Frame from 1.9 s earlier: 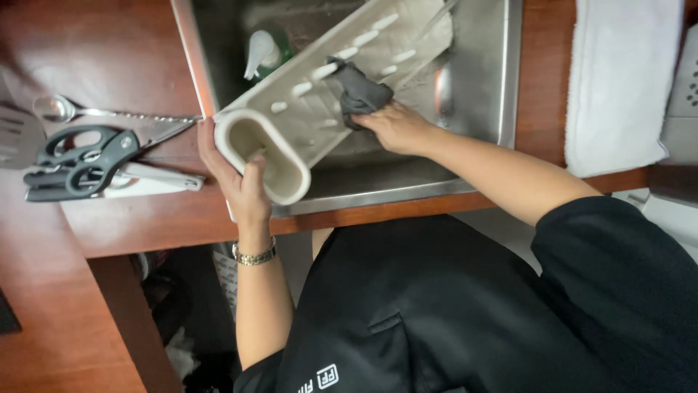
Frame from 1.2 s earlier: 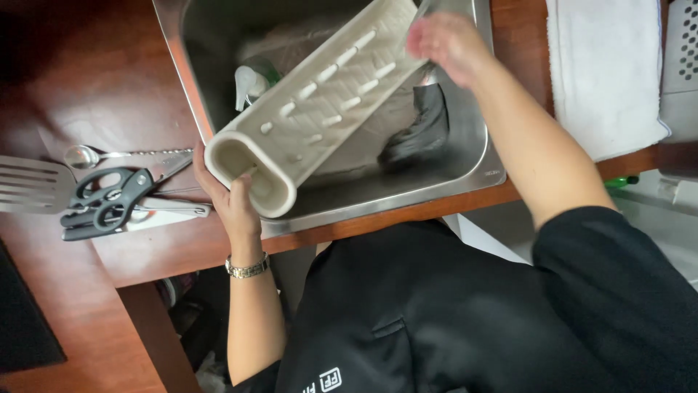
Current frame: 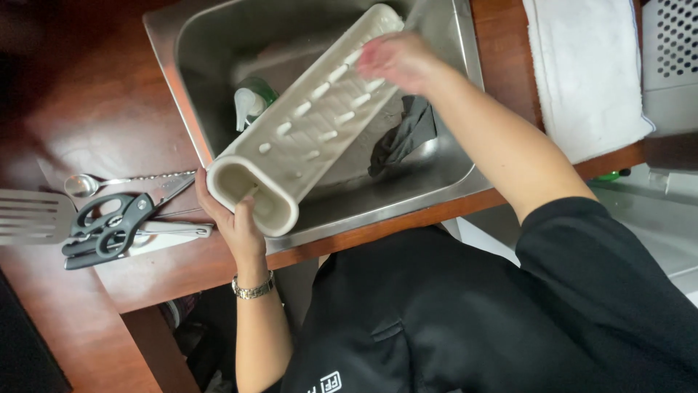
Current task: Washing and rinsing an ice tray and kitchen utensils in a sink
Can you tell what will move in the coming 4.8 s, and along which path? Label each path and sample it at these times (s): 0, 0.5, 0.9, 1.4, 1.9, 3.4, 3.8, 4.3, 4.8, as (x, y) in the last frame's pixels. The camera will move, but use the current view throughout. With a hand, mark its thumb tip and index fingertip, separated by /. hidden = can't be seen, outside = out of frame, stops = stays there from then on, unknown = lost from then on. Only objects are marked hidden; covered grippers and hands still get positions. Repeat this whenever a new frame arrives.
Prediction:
white plastic drying rack with utensil cup: (311, 118) (314, 118) (314, 123) (312, 122) (312, 123) (290, 185) (343, 156) (338, 154) (317, 138)
left hand: (247, 199)/(199, 174) (248, 204)/(202, 177) (253, 205)/(205, 175) (248, 205)/(202, 177) (247, 203)/(201, 177) (317, 276)/(283, 236) (446, 306)/(455, 278) (423, 280)/(467, 268) (344, 262)/(357, 209)
right hand: (367, 53)/(362, 53) (360, 72)/(354, 75) (345, 107)/(335, 112) (402, 50)/(391, 52) (331, 90)/(320, 93) outside (423, 109)/(421, 56) (396, 88)/(401, 83) (385, 96)/(383, 92)

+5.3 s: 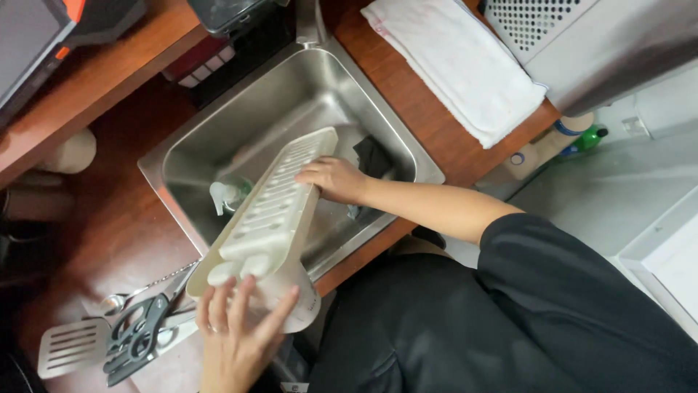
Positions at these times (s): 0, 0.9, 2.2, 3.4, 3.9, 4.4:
white plastic drying rack with utensil cup: (267, 224) (330, 206) (445, 25) (442, 39) stops
gray kitchen scissors: (145, 325) (145, 325) (145, 325) (141, 317) (67, 356) (193, 285)
left hand: (286, 316)/(297, 294) (215, 283)/(209, 247) (482, 96)/(474, 111) (148, 344)/(132, 332) (42, 368)/(43, 343) (293, 188)/(326, 169)
right hand: (312, 180)/(294, 179) (423, 183)/(430, 153) (553, 76)/(533, 33) unknown

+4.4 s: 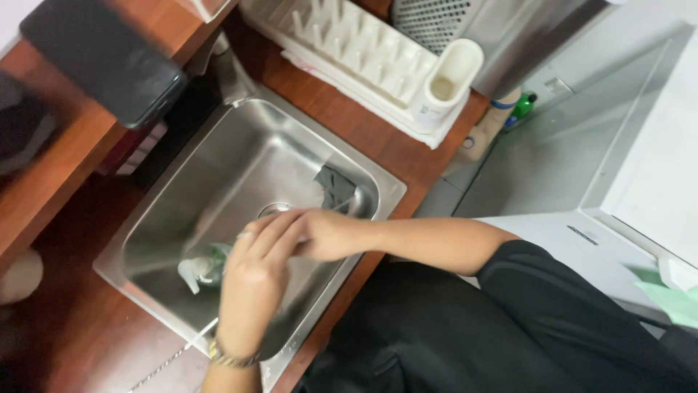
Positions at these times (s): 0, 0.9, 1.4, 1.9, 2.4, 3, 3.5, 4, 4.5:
gray cloth: (336, 189) (336, 189) (336, 189) (336, 189) (336, 189) (336, 189) (336, 189) (270, 183) (263, 170)
gray kitchen scissors: (193, 379) (471, 100) (476, 50) (480, 52) (470, 52) stops
left hand: (273, 249)/(300, 220) (372, 152)/(341, 110) (371, 31)/(380, 23) (370, 11)/(373, 12) (286, 179)/(282, 180) (273, 186)/(277, 190) (287, 184)/(291, 175) (285, 196)/(267, 189) (277, 191)/(266, 194)
right hand: (284, 252)/(275, 240) (438, 132)/(438, 104) (455, 79)/(482, 46) (446, 84)/(474, 57) (444, 115)/(473, 77) (229, 89)/(212, 78) (331, 201)/(320, 200) (279, 163)/(273, 165) (257, 143)/(250, 144)

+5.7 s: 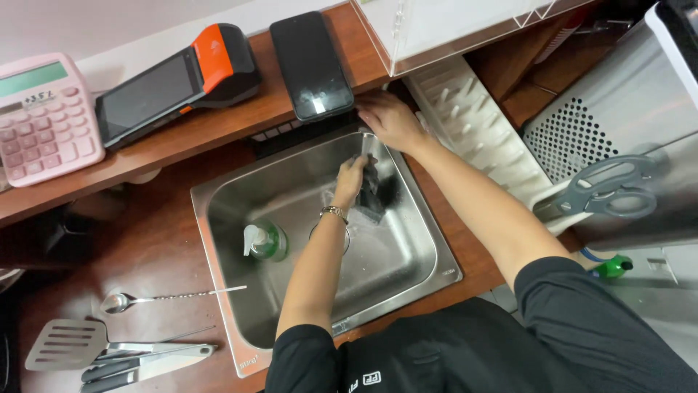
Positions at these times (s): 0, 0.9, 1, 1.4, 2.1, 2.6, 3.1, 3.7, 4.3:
gray cloth: (373, 188) (330, 209) (325, 221) (322, 251) (326, 233) hidden hidden (314, 253) (347, 271)
left hand: (373, 155)/(369, 156) (305, 188)/(307, 190) (287, 212)/(295, 213) (299, 229)/(341, 230) (325, 204)/(320, 215) (354, 266)/(345, 265) (375, 299)/(359, 301) (311, 244)/(301, 244) (353, 250)/(353, 234)
right hand: (355, 118)/(352, 113) (338, 216)/(333, 195) (348, 214)/(335, 188) (335, 277)/(321, 283) (337, 204)/(340, 208) (295, 252)/(284, 243) (324, 275)/(322, 278) (312, 232)/(311, 232) (360, 281)/(363, 241)

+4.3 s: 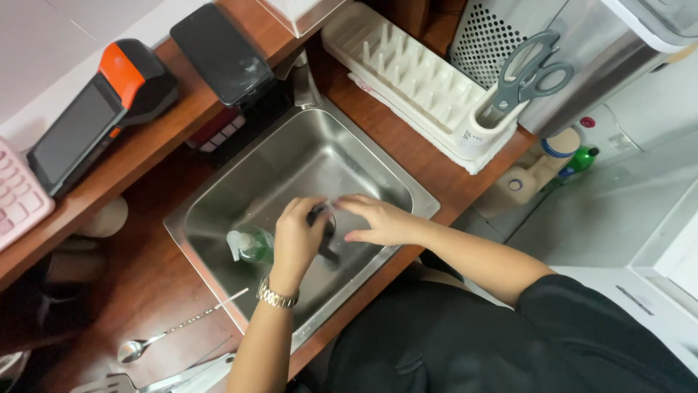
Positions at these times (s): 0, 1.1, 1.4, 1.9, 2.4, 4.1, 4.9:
gray cloth: (324, 227) (419, 160) (384, 137) (362, 105) (363, 112) stops
thin metal tongs: hidden (195, 351) (195, 351) hidden hidden (135, 392) (182, 316)
left hand: (330, 213)/(324, 198) (358, 174)/(350, 167) (335, 213)/(331, 209) (332, 223)/(330, 217) (193, 386)/(184, 373) outside/(141, 391) outside/(176, 370)
right hand: (347, 239)/(337, 202) (377, 169)/(364, 157) (333, 110)/(327, 96) (323, 71)/(320, 71) (299, 255)/(291, 251) (389, 146)/(384, 134) (219, 280)/(213, 275)

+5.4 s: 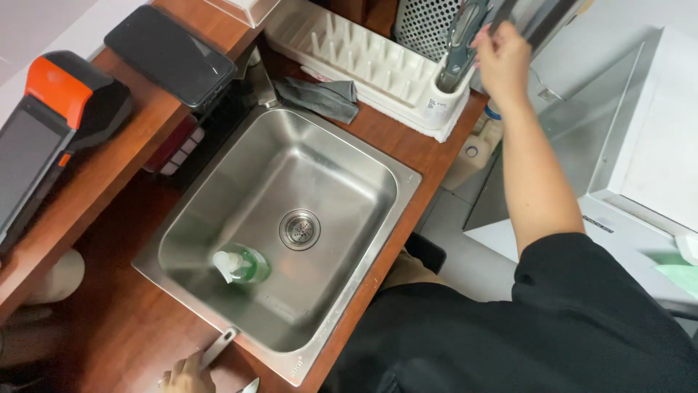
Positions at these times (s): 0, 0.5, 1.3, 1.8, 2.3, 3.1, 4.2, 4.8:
slotted metal spatula: (202, 360) (268, 325) outside hidden hidden hidden outside outside
black-handled kitchen knife: outside outside outside outside outside (281, 263) (434, 86) (469, 34)
slim black-handled knife: outside outside outside outside outside (312, 262) (497, 12) (508, 5)
left hand: (205, 367)/(202, 346) (290, 327)/(277, 316) (268, 273)/(256, 263) outside outside (318, 311)/(309, 300) (458, 80)/(441, 77) (480, 33)/(486, 9)
right hand: (484, 34)/(480, 37) (358, 215)/(342, 218) (497, 8)/(497, 10) unknown

